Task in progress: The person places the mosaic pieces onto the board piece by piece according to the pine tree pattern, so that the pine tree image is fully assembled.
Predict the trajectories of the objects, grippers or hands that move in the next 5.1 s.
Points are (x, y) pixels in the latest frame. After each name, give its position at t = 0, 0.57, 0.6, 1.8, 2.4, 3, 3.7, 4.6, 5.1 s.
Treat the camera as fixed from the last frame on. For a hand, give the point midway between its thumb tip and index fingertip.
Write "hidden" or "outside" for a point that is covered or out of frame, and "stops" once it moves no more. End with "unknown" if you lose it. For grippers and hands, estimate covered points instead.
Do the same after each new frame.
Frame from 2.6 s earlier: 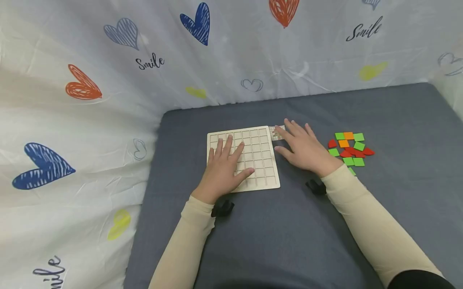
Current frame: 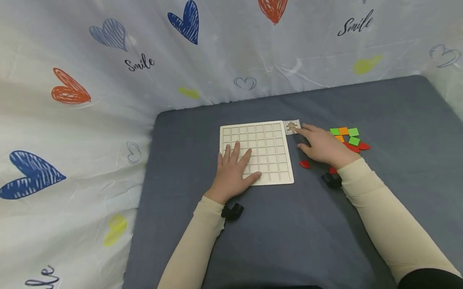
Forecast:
red triangle tile: hidden hidden hidden (337, 158) (336, 158) (333, 156) (308, 148) (273, 131) (256, 127)
left hand: (254, 162) (237, 167) stops
right hand: (295, 138) (311, 141) (312, 141) (339, 156) (333, 160) (331, 161) (307, 150) (272, 134) (254, 129)

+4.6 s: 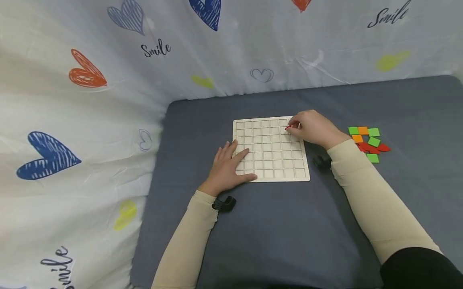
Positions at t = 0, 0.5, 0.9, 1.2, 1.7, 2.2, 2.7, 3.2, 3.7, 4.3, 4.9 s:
red triangle tile: (289, 127) (271, 122) (265, 122) stops
right hand: (288, 130) (269, 124) (263, 125) (262, 125) (261, 126) (263, 126) (270, 128) (276, 136) (276, 142) (289, 143) (309, 146)

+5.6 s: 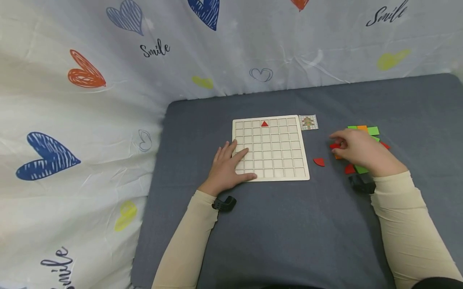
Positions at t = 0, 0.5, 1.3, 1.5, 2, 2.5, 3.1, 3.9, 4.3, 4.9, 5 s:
green square tile: hidden (346, 146) (344, 146) (343, 147) (342, 150) (330, 143) (299, 137) (268, 132) stops
right hand: (331, 145) (345, 146) (345, 148) (344, 150) (343, 153) (331, 146) (298, 138) (266, 132) (265, 131) stops

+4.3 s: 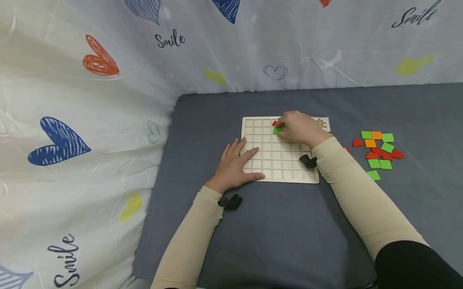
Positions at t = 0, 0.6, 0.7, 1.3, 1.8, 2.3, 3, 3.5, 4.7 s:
right hand: (276, 131) (273, 130) (274, 131) (279, 133) (292, 135) (311, 139) (338, 145) (344, 149) (339, 150)

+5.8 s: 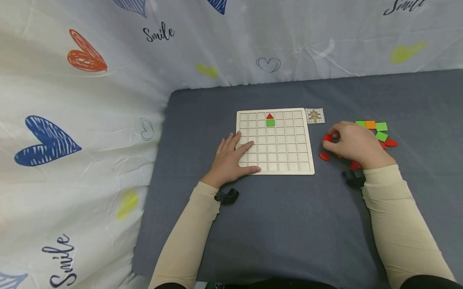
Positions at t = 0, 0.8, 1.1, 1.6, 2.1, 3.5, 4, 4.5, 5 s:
red quarter-circle tile: (328, 139) (292, 127) (279, 122) (262, 121) stops
right hand: (327, 139) (291, 128) (278, 124) (260, 121) (258, 125) (259, 124) (266, 125) (279, 129) (294, 133)

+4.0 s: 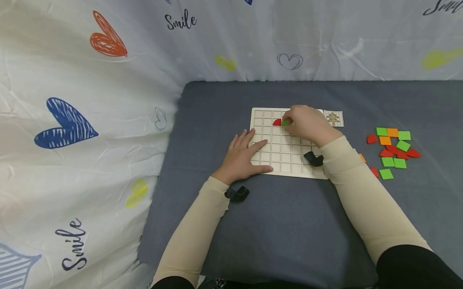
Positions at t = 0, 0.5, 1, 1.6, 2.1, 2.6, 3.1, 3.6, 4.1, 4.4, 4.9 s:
red quarter-circle tile: (372, 139) (372, 139) (372, 139) (372, 139) (372, 139) (372, 138) (368, 138) (361, 138) (345, 133) (333, 126) (312, 120)
right hand: (283, 124) (297, 130) (312, 135) (331, 142) (364, 136) (371, 138) (368, 139) (360, 140) (343, 137) (330, 130) (312, 124)

